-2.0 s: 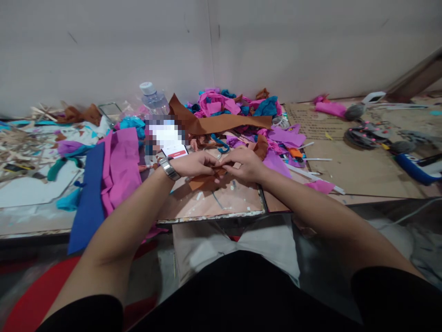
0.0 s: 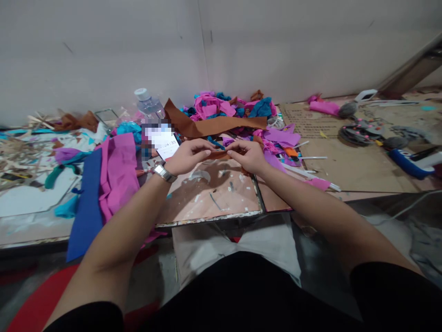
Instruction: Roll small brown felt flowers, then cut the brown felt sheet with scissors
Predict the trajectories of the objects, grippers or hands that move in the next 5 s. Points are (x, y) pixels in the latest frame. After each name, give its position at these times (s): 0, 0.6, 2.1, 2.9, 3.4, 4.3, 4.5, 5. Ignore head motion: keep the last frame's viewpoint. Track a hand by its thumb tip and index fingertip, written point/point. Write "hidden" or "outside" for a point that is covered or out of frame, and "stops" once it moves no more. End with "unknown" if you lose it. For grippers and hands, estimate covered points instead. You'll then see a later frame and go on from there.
small brown felt strip: (219, 155) (217, 170) (214, 176) (219, 165) stops
left hand: (212, 152)/(216, 152) (214, 167)/(217, 171) (224, 166)/(217, 174) (222, 161)/(217, 168) (222, 160)/(216, 168) (221, 162)/(219, 167) stops
right hand: (228, 151)/(225, 150) (223, 163)/(218, 163) (220, 165)/(218, 166) (221, 163)/(219, 163) (220, 162)/(219, 162) (223, 162)/(222, 164) stops

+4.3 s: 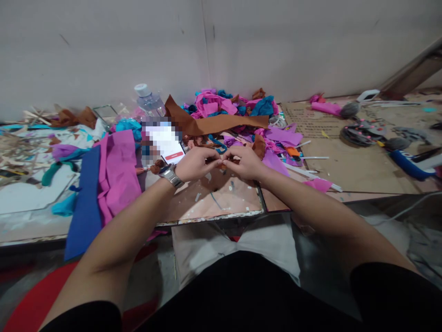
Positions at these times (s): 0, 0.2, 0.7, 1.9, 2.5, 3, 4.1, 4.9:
small brown felt strip: (222, 163) (222, 163) (222, 164) (223, 161) (209, 144) (207, 148) (222, 162) (224, 163)
left hand: (223, 161)/(220, 166) (223, 162)/(221, 166) (222, 164)/(221, 166) (223, 157)/(217, 156) (228, 155)/(219, 163) (226, 156)/(222, 156) (223, 164)/(219, 169) (223, 165)/(221, 168)
right hand: (224, 161)/(223, 163) (224, 162)/(224, 164) (226, 163)/(225, 166) (226, 159)/(226, 161) (224, 150)/(228, 152) (225, 148)/(229, 153) (224, 164)/(224, 165) (228, 161)/(228, 162)

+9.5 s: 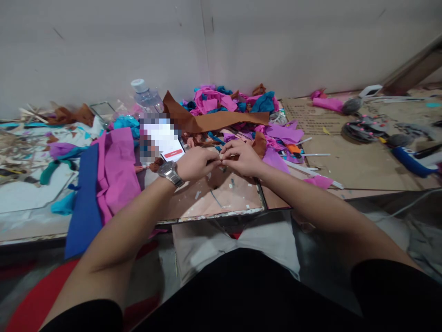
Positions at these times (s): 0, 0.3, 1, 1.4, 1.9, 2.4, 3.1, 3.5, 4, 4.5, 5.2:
small brown felt strip: (222, 161) (222, 161) (222, 160) (222, 157) (222, 157) (218, 140) (216, 126) (241, 129) (246, 144) (252, 134) (255, 134)
left hand: (219, 163)/(216, 167) (219, 160)/(216, 164) (221, 158)/(221, 160) (219, 157)/(219, 160) (218, 157)/(216, 161) (203, 138)/(203, 142) (187, 123)/(187, 131) (207, 147)/(207, 149) (216, 157)/(216, 159) (220, 158)/(220, 161) (224, 158)/(223, 162)
right hand: (221, 162)/(221, 163) (221, 160)/(223, 161) (224, 158)/(225, 160) (224, 154)/(226, 157) (225, 153)/(224, 154) (229, 143)/(228, 144) (243, 139)/(239, 137) (264, 120)/(259, 111) (255, 125)/(256, 110) (222, 160)/(222, 161) (222, 156)/(221, 156)

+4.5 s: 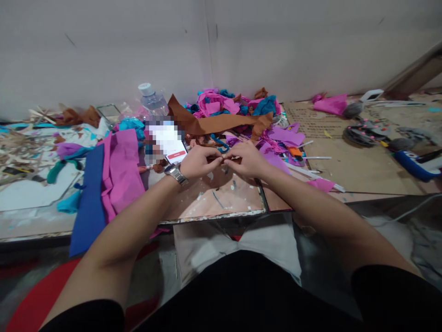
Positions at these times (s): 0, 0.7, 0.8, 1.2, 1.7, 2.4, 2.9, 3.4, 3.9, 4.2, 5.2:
small brown felt strip: (254, 136) (256, 136) (256, 136) (258, 136) (257, 136) (263, 138) (264, 138) (263, 138) (264, 138) (264, 137) (269, 137)
left hand: (222, 159)/(222, 163) (226, 159)/(225, 163) (226, 161)/(225, 163) (227, 160)/(224, 162) (225, 156)/(224, 162) (227, 157)/(223, 162) (223, 154)/(222, 157) (225, 156)/(225, 155) (224, 156)/(225, 156) (226, 153)/(225, 154) (229, 157)/(227, 160)
right hand: (224, 162)/(224, 162) (224, 158)/(223, 158) (224, 158)/(223, 158) (225, 158)/(221, 159) (224, 159)/(220, 160) (224, 155)/(225, 158) (225, 154)/(226, 156) (227, 155)/(227, 157) (226, 154)/(228, 156) (229, 153)/(229, 155) (227, 151)/(225, 152)

